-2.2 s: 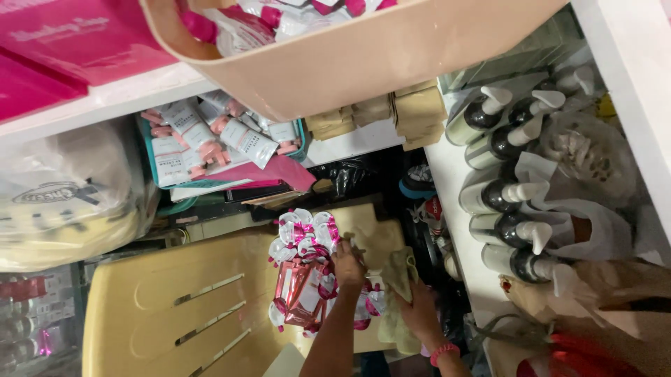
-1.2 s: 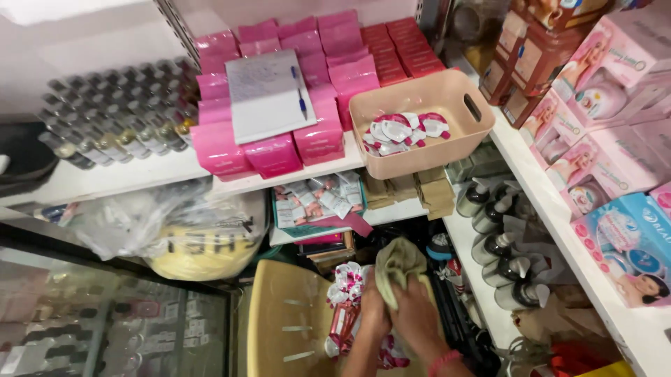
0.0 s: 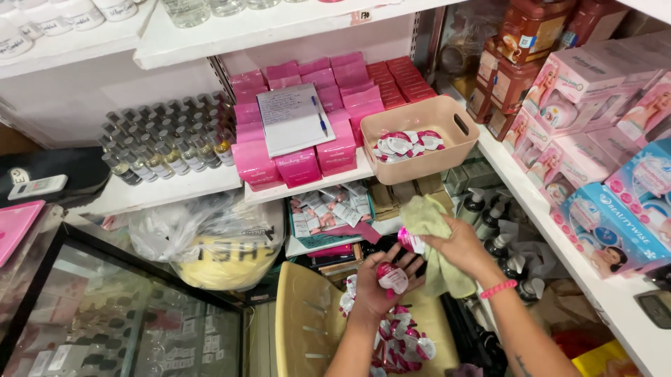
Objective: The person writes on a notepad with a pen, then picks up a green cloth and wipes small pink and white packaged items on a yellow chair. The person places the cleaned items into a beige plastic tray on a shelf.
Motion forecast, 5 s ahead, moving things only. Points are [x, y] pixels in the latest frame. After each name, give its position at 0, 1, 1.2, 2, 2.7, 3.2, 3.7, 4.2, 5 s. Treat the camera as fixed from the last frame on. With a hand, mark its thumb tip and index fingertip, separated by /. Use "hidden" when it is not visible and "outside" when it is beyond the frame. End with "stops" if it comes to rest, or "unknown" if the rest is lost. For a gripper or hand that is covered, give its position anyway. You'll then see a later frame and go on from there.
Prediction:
green cloth: [434, 243] [414, 223] [408, 234] [438, 160] [444, 262] [439, 328] [440, 333] [444, 331] [410, 273]
bunch of pink and white sachets: [396, 272] [395, 256] [398, 233] [409, 135] hidden hidden hidden hidden hidden
left hand: [383, 254]/[400, 244] [387, 240]/[399, 237] [384, 224]/[397, 218] [389, 121]/[380, 109] [398, 267]/[398, 258] [408, 332]/[410, 319] [413, 341]/[417, 335] [409, 307]/[408, 300] [395, 272]/[411, 278]
right hand: [422, 239]/[424, 224] [422, 255]/[423, 229] [416, 263]/[418, 239] [435, 156]/[435, 148] [441, 272]/[447, 261] [436, 329]/[440, 322] [438, 334]/[441, 327] [446, 325]/[446, 323] [420, 301]/[422, 278]

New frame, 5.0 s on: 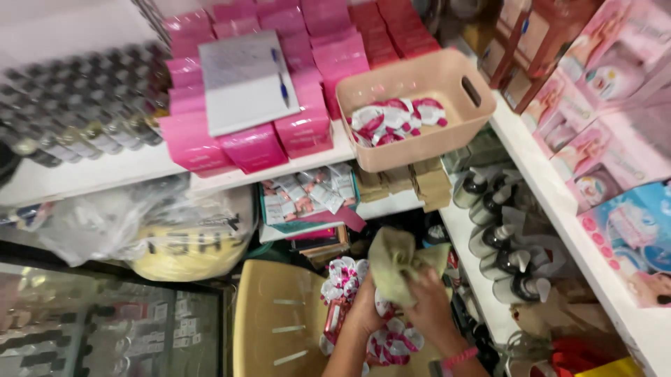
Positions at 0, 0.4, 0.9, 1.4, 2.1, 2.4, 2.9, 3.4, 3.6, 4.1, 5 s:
green cloth: [395, 265] [396, 243] [394, 239] [382, 265] [425, 157] [436, 143] [465, 189] [426, 313] [422, 318] [422, 327] [408, 316]
bunch of pink and white sachets: [382, 304] [388, 298] [376, 277] [356, 229] [387, 92] [397, 111] hidden hidden hidden hidden hidden
bunch of pink and white sachets: hidden hidden hidden hidden hidden hidden hidden [394, 327] [394, 327] [395, 317] [387, 303]
left hand: [378, 263]/[397, 270] [380, 261]/[402, 276] [358, 251]/[386, 259] [339, 231]/[376, 217] [401, 106]/[377, 75] [410, 128]/[398, 119] [394, 189]/[380, 171] [381, 319]/[384, 307] [390, 328]/[396, 319] [388, 337]/[397, 328] [374, 299]/[375, 302]
right hand: [406, 298]/[409, 272] [396, 275]/[403, 257] [401, 276]/[400, 256] [392, 300]/[390, 274] [424, 157]/[427, 143] [428, 149]/[434, 132] [461, 200]/[471, 184] [426, 316]/[430, 306] [424, 320]/[426, 309] [424, 328]/[427, 317] [414, 310]/[414, 305]

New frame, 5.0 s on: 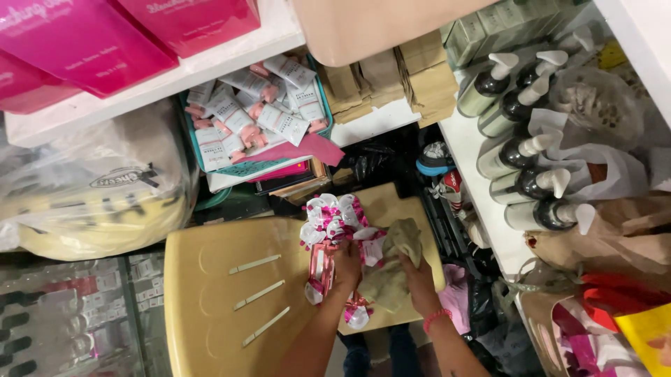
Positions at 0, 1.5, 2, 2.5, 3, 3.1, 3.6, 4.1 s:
green cloth: [394, 262] [476, 158] [388, 145] [447, 132] [477, 17] [479, 27] [455, 167] [416, 250]
bunch of pink and white sachets: [369, 248] [391, 246] [366, 220] [377, 190] outside outside outside hidden
left hand: [355, 242]/[356, 245] [369, 221]/[378, 202] [353, 198]/[370, 176] [340, 161]/[350, 132] outside outside [356, 163]/[367, 150] [349, 241]/[348, 226]
right hand: [401, 256]/[401, 248] [456, 205]/[466, 176] [377, 197]/[388, 165] [445, 152]/[450, 115] [493, 8]/outside [486, 9]/outside [467, 176]/[473, 153] [419, 254]/[423, 240]

